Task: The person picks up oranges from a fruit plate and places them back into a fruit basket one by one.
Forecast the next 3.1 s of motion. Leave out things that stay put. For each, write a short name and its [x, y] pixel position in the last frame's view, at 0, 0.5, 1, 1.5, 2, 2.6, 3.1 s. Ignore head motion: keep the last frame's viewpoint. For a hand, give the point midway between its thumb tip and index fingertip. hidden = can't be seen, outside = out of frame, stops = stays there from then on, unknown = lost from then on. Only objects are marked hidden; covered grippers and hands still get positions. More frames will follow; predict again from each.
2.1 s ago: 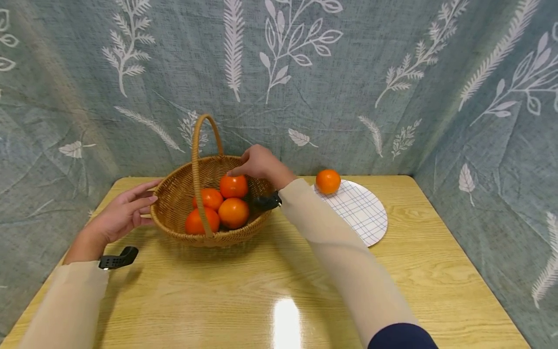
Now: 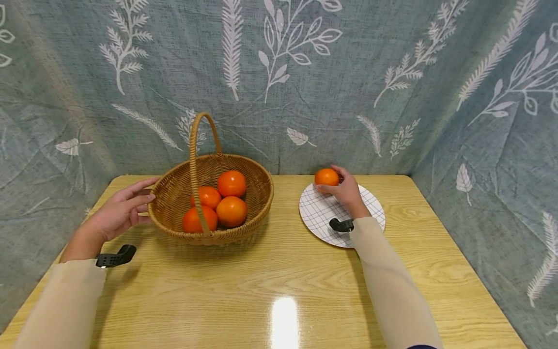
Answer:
round orange: [327, 180] [318, 172] [286, 157] [242, 151] [220, 154] [209, 167] [194, 177]
right hand: [312, 175] [303, 168] [274, 153] [232, 149] [209, 152] [199, 167] [197, 173]

